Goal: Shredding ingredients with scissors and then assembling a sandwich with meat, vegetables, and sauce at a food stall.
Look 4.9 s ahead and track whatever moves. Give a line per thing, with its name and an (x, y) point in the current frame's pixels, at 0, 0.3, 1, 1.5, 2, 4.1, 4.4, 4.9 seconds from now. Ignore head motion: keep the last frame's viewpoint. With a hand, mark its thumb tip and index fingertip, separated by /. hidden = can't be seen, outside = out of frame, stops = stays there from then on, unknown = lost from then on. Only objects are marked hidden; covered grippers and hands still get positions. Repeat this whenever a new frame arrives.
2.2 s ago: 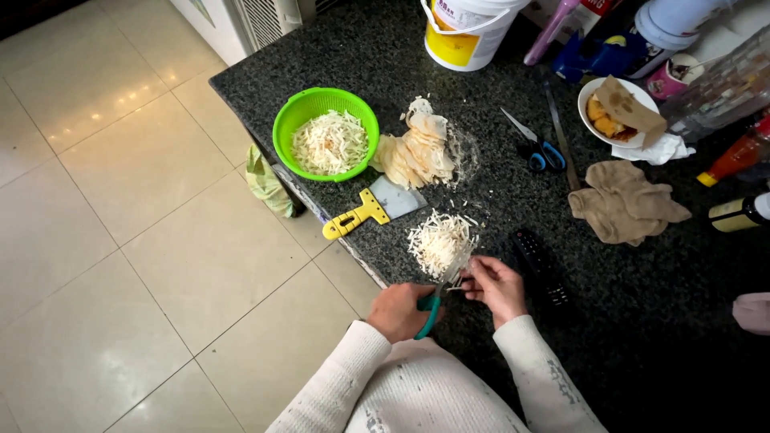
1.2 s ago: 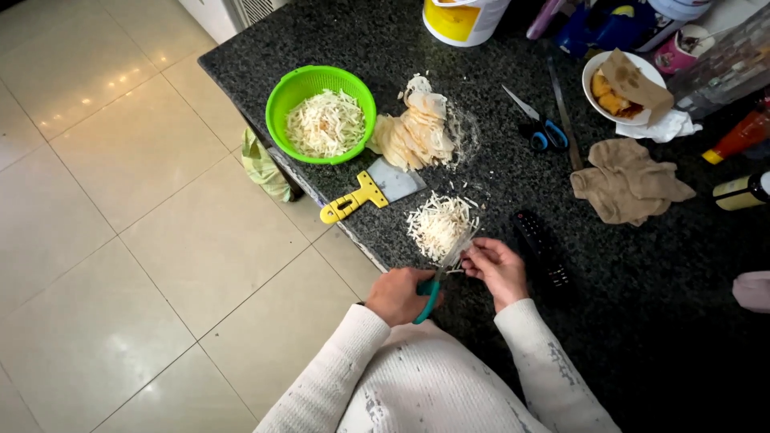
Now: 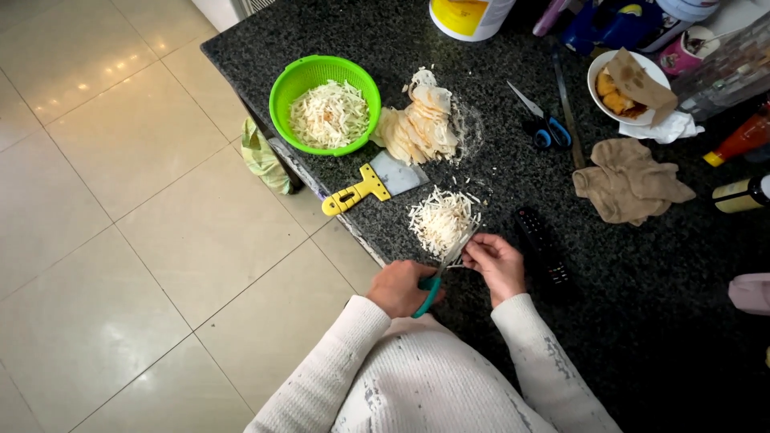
left hand: (451, 295)/(440, 277) (447, 293)/(438, 276) (447, 294)/(438, 277) (446, 298)/(437, 280) (449, 298)/(441, 279) outside outside outside
right hand: (467, 245)/(472, 238) (467, 245)/(473, 240) (465, 247)/(473, 241) (467, 245)/(475, 239) (486, 241)/(482, 247) outside outside outside

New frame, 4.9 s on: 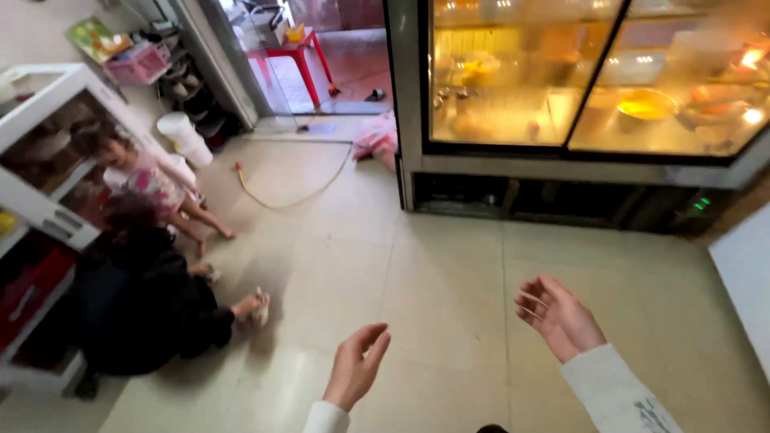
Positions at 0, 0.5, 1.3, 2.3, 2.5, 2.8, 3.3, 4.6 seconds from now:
left hand: (389, 338)/(391, 329) (338, 130)/(340, 130) (327, 18)/(331, 14) outside outside outside outside outside
right hand: (542, 278)/(536, 284) (406, 116)/(404, 120) (345, 40)/(336, 46) outside outside outside outside outside

